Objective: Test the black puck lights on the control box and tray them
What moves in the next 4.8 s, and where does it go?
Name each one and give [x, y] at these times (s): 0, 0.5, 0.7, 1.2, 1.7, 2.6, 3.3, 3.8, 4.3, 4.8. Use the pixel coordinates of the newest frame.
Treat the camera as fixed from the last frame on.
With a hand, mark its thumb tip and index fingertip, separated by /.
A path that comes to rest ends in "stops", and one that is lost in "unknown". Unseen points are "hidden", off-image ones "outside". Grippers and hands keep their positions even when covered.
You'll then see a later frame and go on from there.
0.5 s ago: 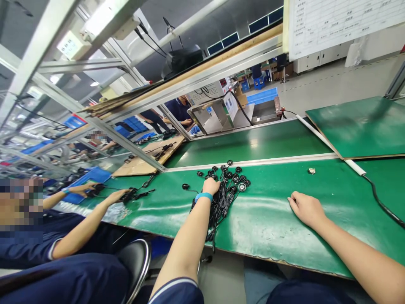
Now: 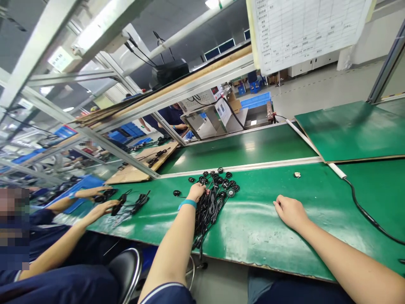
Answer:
black puck light with cable: hidden hidden hidden hidden hidden [243, 232] [252, 244] [245, 202] [257, 215] [256, 216]
black puck light with cable: hidden hidden hidden hidden hidden [258, 214] [261, 215] [263, 207] stops
black puck light with cable: hidden hidden hidden hidden hidden [244, 220] [250, 222] [255, 233] stops
black puck light with cable: hidden hidden hidden hidden hidden [262, 227] [270, 238] stops
left hand: [209, 181]/[208, 183] [203, 181]/[201, 182] [209, 181]/[207, 188] [210, 176]/[207, 177] [169, 178]/[173, 181] [279, 222]/[279, 222] [257, 249]/[251, 236] [254, 202]/[251, 200] [250, 220]/[247, 221] [255, 217]/[250, 218]
right hand: [276, 202]/[279, 206] [276, 201]/[279, 206] [276, 201]/[279, 205] [275, 202]/[276, 205] [272, 201]/[276, 206] [319, 244]/[329, 240] [318, 222]/[313, 213] [303, 201]/[301, 199] [327, 243]/[325, 232] [320, 219]/[321, 219]

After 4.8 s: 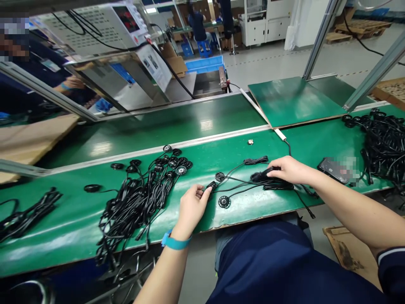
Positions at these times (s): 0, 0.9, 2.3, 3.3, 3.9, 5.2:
black puck light with cable: [211, 186] [210, 182] [197, 170] [212, 163] stops
black puck light with cable: [220, 177] [220, 177] [220, 177] [205, 177] [207, 179] [208, 180]
left hand: [211, 187]/[205, 190] [214, 181]/[212, 179] [207, 167]/[203, 166] [210, 172]/[206, 176] [210, 172]/[204, 180] [229, 210]/[228, 204]
right hand: [267, 173]/[268, 173] [263, 162]/[264, 155] [255, 143]/[256, 143] [269, 174]/[269, 174] [271, 173]/[268, 170] [280, 191]/[280, 187]

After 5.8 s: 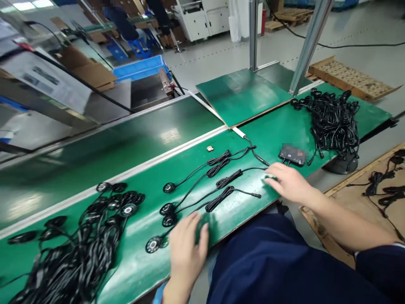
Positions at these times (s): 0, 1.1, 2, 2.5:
black puck light with cable: [154, 245] [195, 221] [185, 225] [180, 227]
small white square piece: [210, 149] [210, 149] [208, 146] [167, 221]
left hand: [204, 225]/[201, 214] [270, 177]/[272, 177] [210, 146]/[209, 145] [165, 224]/[167, 222]
right hand: [265, 179]/[262, 175] [279, 174]/[273, 174] [279, 171]/[278, 170] [278, 171]/[277, 170]

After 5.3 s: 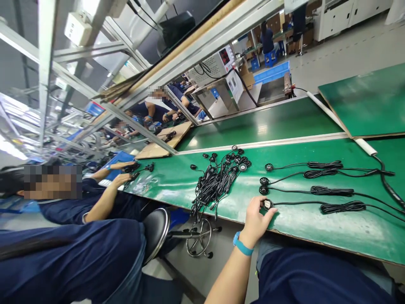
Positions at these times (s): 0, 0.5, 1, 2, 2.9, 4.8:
black puck light with cable: [266, 205] [268, 205] [268, 205] [268, 205] [282, 210] [266, 208]
small white square piece: [267, 203] [267, 203] [263, 187] stops
left hand: [273, 209]/[268, 201] [265, 205]/[268, 207] [262, 189]/[263, 191] [268, 187]/[263, 184] [398, 236]/[385, 235] outside

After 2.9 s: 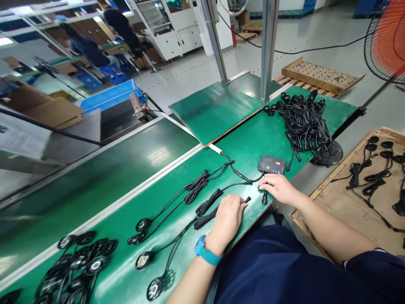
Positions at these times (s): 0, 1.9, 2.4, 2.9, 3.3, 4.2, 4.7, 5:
black puck light with cable: [144, 260] [138, 264] [136, 268] [136, 268] [133, 266] [123, 274] stops
black puck light with cable: [156, 288] [146, 300] stops
small white square piece: [143, 259] [143, 259] [143, 259] [143, 259] [143, 259] [125, 271] [113, 235] [118, 251]
left hand: [246, 202]/[244, 207] [251, 197]/[244, 192] unknown

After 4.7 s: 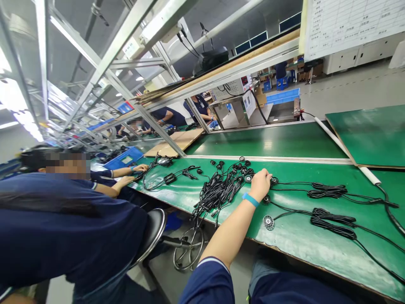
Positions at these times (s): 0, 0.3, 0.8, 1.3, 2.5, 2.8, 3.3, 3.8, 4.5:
black puck light with cable: [268, 186] [268, 186] [268, 186] [268, 186] [276, 189] [284, 187] [281, 186] [283, 186] [293, 189]
small white square piece: [270, 176] [267, 185] [268, 188] [289, 186] stops
left hand: [270, 177]/[269, 180] [268, 184]/[267, 186] [268, 187]/[264, 188] [340, 224]/[342, 218] [393, 237]/[386, 235] outside outside outside [352, 218]/[342, 210]

